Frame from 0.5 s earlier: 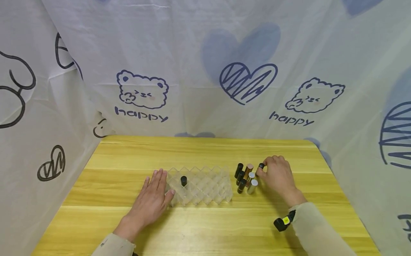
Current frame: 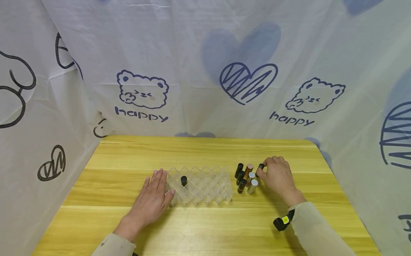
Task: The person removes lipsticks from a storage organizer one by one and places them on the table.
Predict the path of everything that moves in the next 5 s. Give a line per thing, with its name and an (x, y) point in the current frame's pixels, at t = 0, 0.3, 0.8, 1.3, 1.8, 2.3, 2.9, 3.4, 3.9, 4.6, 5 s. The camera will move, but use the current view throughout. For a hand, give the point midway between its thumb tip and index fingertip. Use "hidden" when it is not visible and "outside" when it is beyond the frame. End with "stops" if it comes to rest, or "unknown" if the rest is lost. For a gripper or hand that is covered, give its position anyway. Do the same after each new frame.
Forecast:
right hand: (258, 166) (258, 166) (258, 165) (259, 163) (254, 154) (226, 156) (200, 165) (188, 174) (185, 177) stops

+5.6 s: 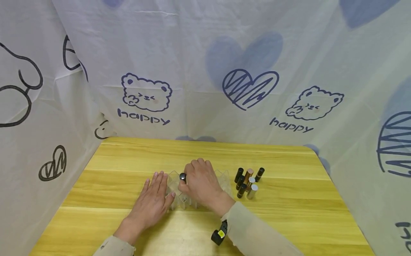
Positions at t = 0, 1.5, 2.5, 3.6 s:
black lipstick tube: (184, 178) (231, 166) (263, 169) (263, 182)
right hand: (186, 175) (231, 163) (262, 166) (261, 178)

